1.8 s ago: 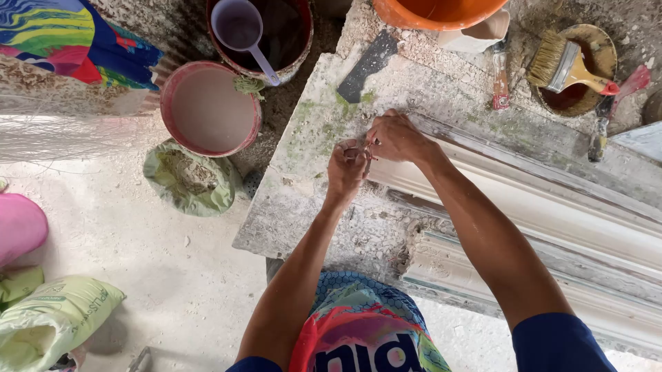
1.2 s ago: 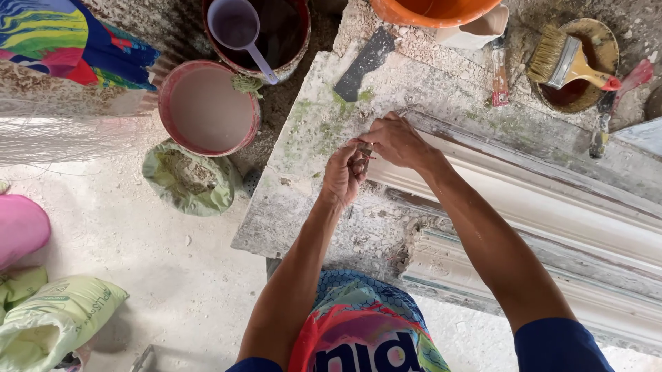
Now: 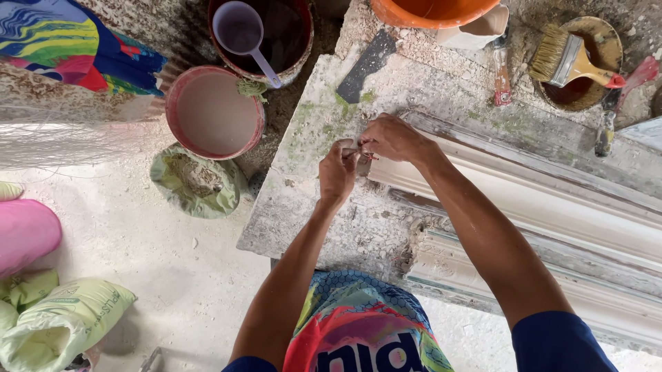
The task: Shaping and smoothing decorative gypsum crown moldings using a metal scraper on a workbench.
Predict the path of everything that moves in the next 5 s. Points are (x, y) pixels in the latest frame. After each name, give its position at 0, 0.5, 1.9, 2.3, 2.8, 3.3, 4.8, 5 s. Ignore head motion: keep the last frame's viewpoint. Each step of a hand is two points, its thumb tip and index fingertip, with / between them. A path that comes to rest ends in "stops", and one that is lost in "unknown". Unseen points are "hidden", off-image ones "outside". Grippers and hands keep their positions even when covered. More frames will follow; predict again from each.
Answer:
short red string: (369, 156) (366, 140) hidden hidden (372, 148) (369, 148) hidden hidden
left hand: (357, 155)/(354, 144) (361, 140)/(358, 128) (364, 156)/(361, 159) (372, 147)/(371, 154) (375, 143)/(374, 149) (364, 144)/(362, 152) stops
right hand: (368, 149)/(371, 147) (364, 147)/(369, 143) (375, 154)/(371, 163) (380, 151)/(373, 158) (367, 155)/(363, 157) (372, 150)/(364, 154) (377, 148)/(373, 154) (378, 149)/(374, 155)

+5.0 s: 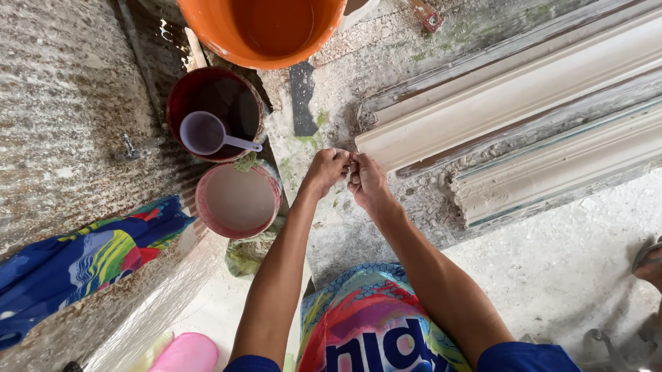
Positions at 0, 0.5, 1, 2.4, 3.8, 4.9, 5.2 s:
short red string: hidden hidden (349, 156) (351, 160) (348, 164) (363, 160) (363, 158)
left hand: (343, 153)/(349, 161) (346, 158)/(349, 156) (342, 156)/(342, 158) (347, 162)/(340, 168) (347, 168)/(345, 171) (364, 157)/(358, 164) (357, 154)/(355, 164)
right hand: (357, 154)/(357, 162) (355, 154)/(352, 160) (351, 157)/(350, 161) (353, 166)/(351, 170) stops

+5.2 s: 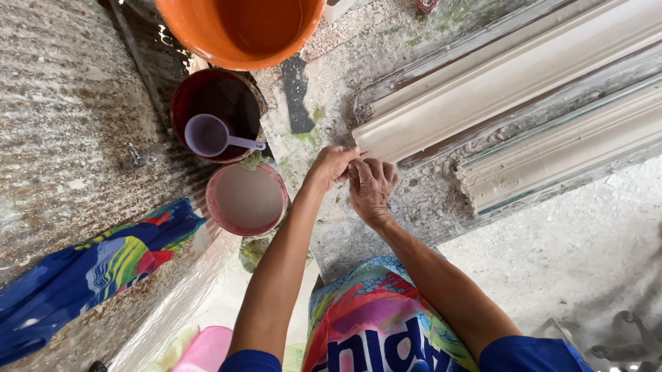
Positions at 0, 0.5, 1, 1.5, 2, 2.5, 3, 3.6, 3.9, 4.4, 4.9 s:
short red string: (362, 153) (361, 153) (355, 148) (352, 148) (349, 149) (353, 150) (348, 154) stops
left hand: (357, 150)/(355, 159) (356, 153)/(354, 158) (352, 149)/(354, 153) (348, 150)/(353, 151) (351, 152)/(350, 152) (345, 154)/(351, 155) (345, 153)/(341, 153) (352, 157)/(349, 155) (351, 158)/(350, 159) (347, 162)/(343, 160) (346, 162)/(341, 159)
right hand: (351, 165)/(352, 162) (351, 163)/(350, 161) (357, 151)/(357, 152) (354, 153)/(355, 151) (353, 154)/(355, 154) (358, 155)/(357, 153) stops

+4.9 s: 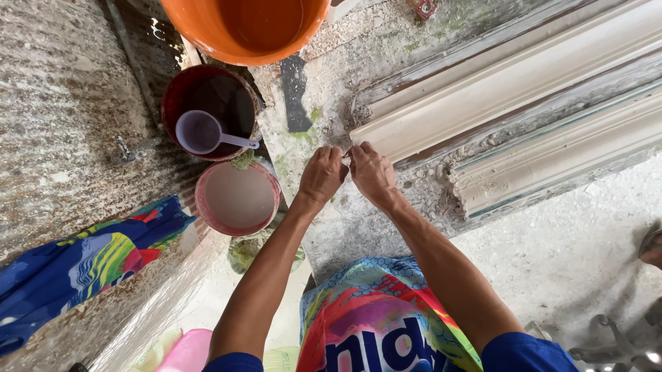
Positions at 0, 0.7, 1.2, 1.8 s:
left hand: (341, 162)/(337, 159) (347, 151)/(347, 158) (342, 145)/(343, 156) (327, 188)/(321, 178)
right hand: (352, 159)/(353, 158) (351, 161)/(351, 162) (348, 164)/(349, 162) (461, 274)/(463, 263)

